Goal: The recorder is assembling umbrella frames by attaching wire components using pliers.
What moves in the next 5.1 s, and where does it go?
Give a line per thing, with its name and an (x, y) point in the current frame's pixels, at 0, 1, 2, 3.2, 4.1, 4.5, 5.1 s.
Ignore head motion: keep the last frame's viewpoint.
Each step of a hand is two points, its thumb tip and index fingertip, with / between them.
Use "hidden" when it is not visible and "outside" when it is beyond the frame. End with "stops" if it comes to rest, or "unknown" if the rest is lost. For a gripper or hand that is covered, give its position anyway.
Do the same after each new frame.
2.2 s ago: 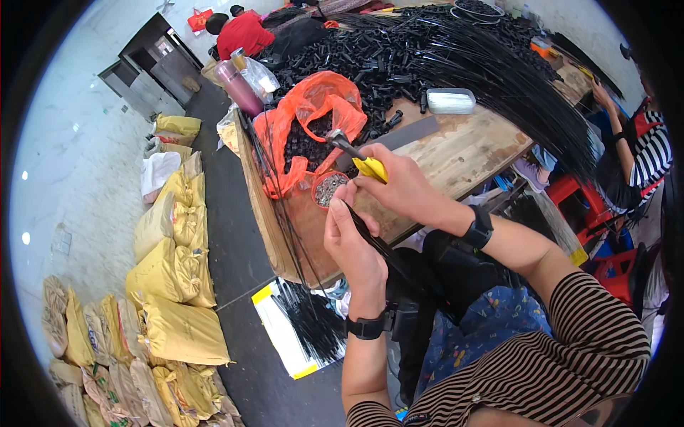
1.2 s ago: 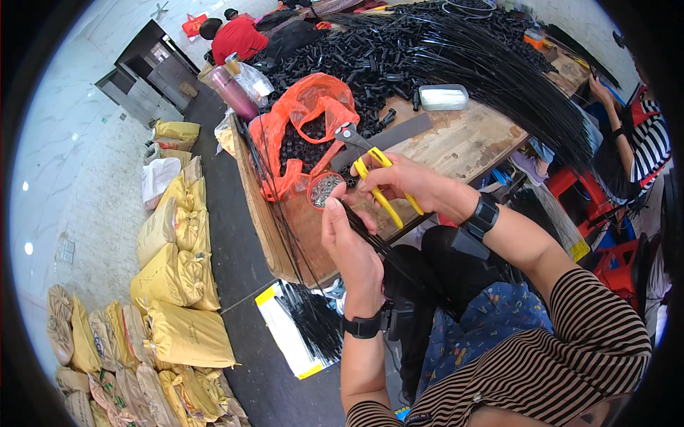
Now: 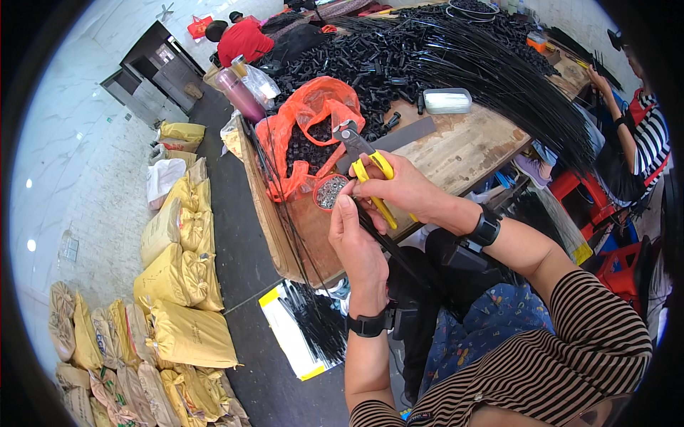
yellow-handled pliers: (369, 171) (361, 168) (348, 172) (423, 191) (408, 205) (424, 184) (443, 168)
assembled bundle of black umbrella ribs: (389, 246) (391, 248) (391, 250) (397, 253) (394, 254) (397, 253) (434, 239)
left hand: (339, 198)/(356, 180) (340, 199)/(357, 177) (342, 200)/(353, 179) (340, 197)/(366, 191) (332, 203)/(363, 194) (340, 198)/(370, 197) (458, 269)/(453, 263)
right hand: (355, 188)/(353, 174) (367, 196)/(353, 180) (361, 197)/(350, 183) (404, 200)/(413, 204) (403, 201)/(396, 195) (407, 197)/(409, 196) (462, 151)/(456, 136)

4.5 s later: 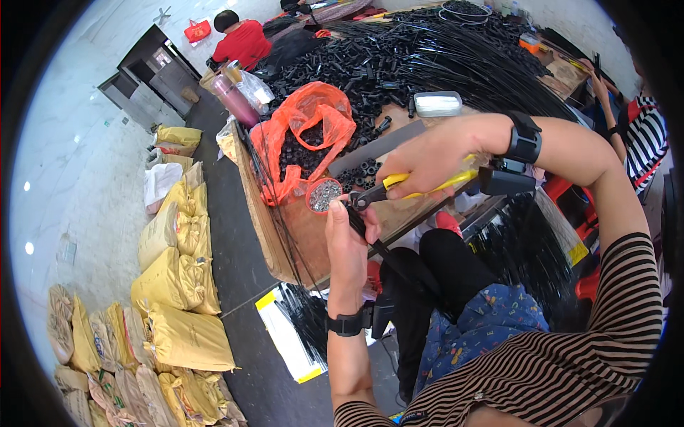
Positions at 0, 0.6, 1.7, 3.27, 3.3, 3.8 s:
yellow-handled pliers: (401, 186) (441, 156) (457, 146) (463, 135) (463, 141) (482, 140)
assembled bundle of black umbrella ribs: (387, 254) (425, 241) hidden hidden hidden hidden
left hand: (330, 201)/(360, 200) (450, 270)/(445, 265) (294, 351)/(287, 352) outside/(279, 406) outside/(290, 405) (453, 248)/(426, 214)
right hand: (395, 199)/(398, 199) (452, 153)/(447, 139) (471, 141)/(471, 125) (452, 147)/(464, 140) (451, 147)/(463, 140) (485, 109)/(493, 84)

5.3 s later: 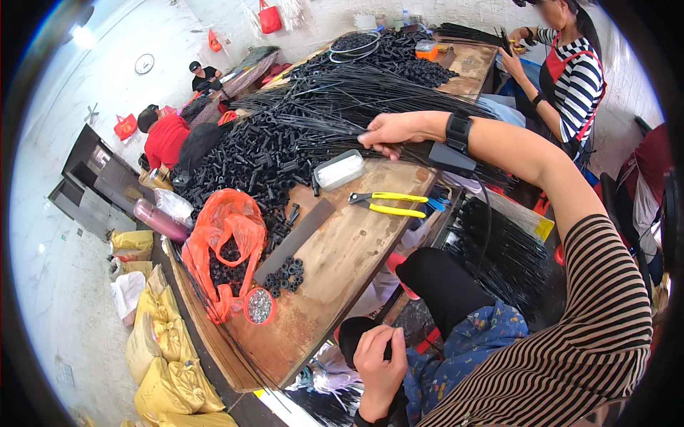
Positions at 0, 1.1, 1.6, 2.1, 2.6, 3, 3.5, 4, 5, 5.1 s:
bunch of loose black umbrella ribs: (369, 137) (289, 140) (269, 142) (252, 175) (266, 256) (264, 268) (253, 250) (282, 239) (265, 188) (267, 191)
left hand: (397, 331)/(393, 331) (435, 296)/(430, 284) (385, 305)/(383, 295) (286, 222)/(277, 222) (253, 224)/(261, 219) (259, 258)/(272, 240) (277, 273)/(275, 250) (287, 244)/(297, 230) (275, 231)/(267, 222) (268, 222)/(262, 218)
right hand: (362, 144)/(376, 152) (285, 154)/(297, 166) (265, 152)/(270, 161) (270, 198)/(276, 205) (319, 246)/(325, 268) (441, 144)/(434, 137) (354, 115)/(356, 112) (328, 160)/(336, 157) (290, 215)/(295, 229) (294, 217)/(295, 232)

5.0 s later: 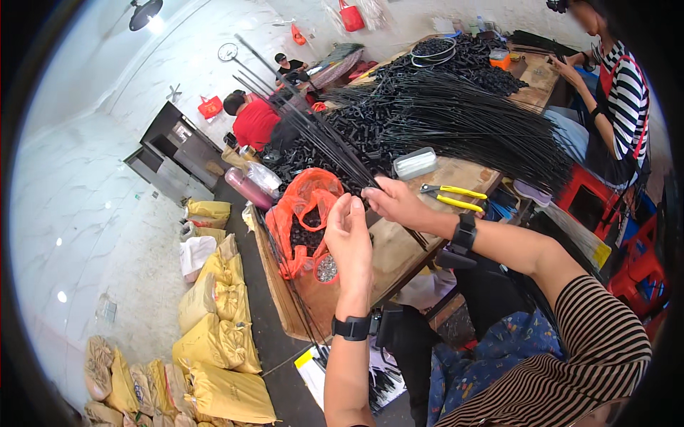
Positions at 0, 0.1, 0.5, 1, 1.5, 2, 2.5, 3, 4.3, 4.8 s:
bunch of loose black umbrella ribs: (351, 168) (351, 169) (360, 185) (364, 190) (376, 182) (370, 198) (358, 198) (360, 201) (380, 222) (379, 224)
left hand: (355, 200)/(349, 195) (349, 192)/(345, 191) (351, 192)/(354, 188) (360, 186)/(350, 191) (330, 201)/(340, 192) (348, 201)/(353, 198) (369, 194)/(356, 198) (360, 200)/(362, 200) (373, 224)/(391, 214) (376, 231)/(391, 223)
right hand: (368, 192)/(370, 204) (371, 192)/(370, 205) (392, 216)/(386, 227) (405, 205)/(401, 216) (418, 192)/(416, 203) (411, 213)/(404, 217) (412, 227)/(404, 236) (413, 226)/(402, 232) (391, 223)/(378, 219) (390, 234)/(371, 227)

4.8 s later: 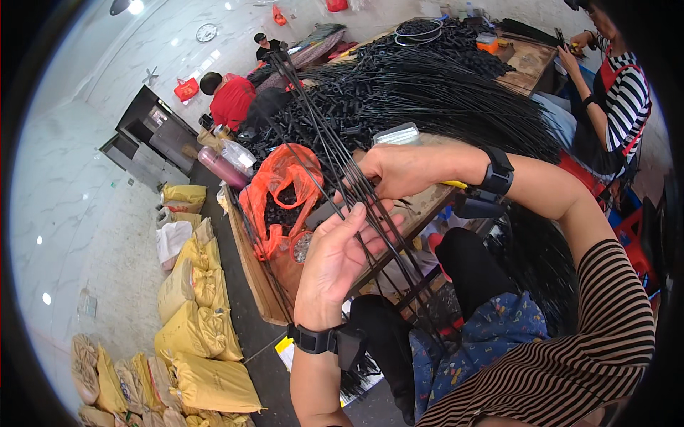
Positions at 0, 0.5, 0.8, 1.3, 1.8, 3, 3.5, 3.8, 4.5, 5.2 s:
bunch of loose black umbrella ribs: (361, 197) (362, 203) (363, 206) (362, 206) (361, 214) (331, 215) (360, 232) (362, 231) (374, 219) (381, 222)
left hand: (359, 205)/(375, 196) (366, 216)/(379, 200) (356, 212)/(373, 194) (358, 215)/(373, 203) (355, 214)/(371, 194) (333, 209)/(344, 202) (402, 262)/(408, 258) (405, 262)/(410, 258) (405, 274)/(375, 244) (414, 258)/(385, 223)
right hand: (374, 209)/(352, 201) (375, 211)/(361, 201) (374, 208)/(363, 203) (374, 201)/(359, 203) (372, 211)/(365, 206) (348, 211)/(342, 204) (350, 185)/(347, 182) (371, 181)/(367, 173) (366, 206)/(386, 209) (378, 193)/(383, 193)

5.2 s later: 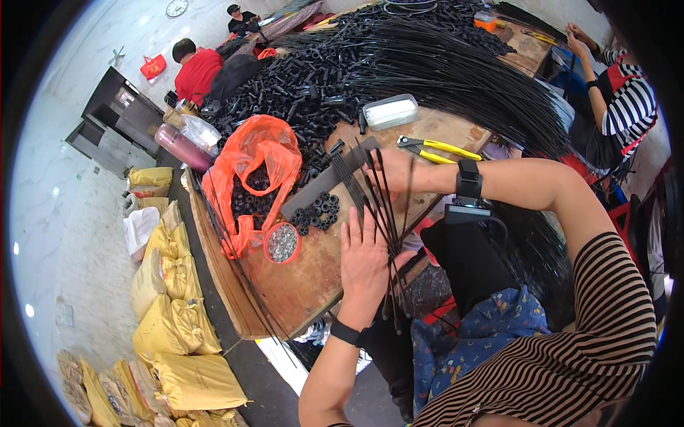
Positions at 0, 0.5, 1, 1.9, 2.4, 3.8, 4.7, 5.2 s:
bunch of loose black umbrella ribs: (372, 208) (364, 211) (361, 203) stops
right hand: (368, 173)/(373, 173) (352, 182)/(364, 189) (351, 177)/(360, 183) (383, 107)/(376, 105) (391, 110)/(388, 110) (357, 146)/(349, 148) (356, 150)/(350, 150) (351, 150)/(341, 149)

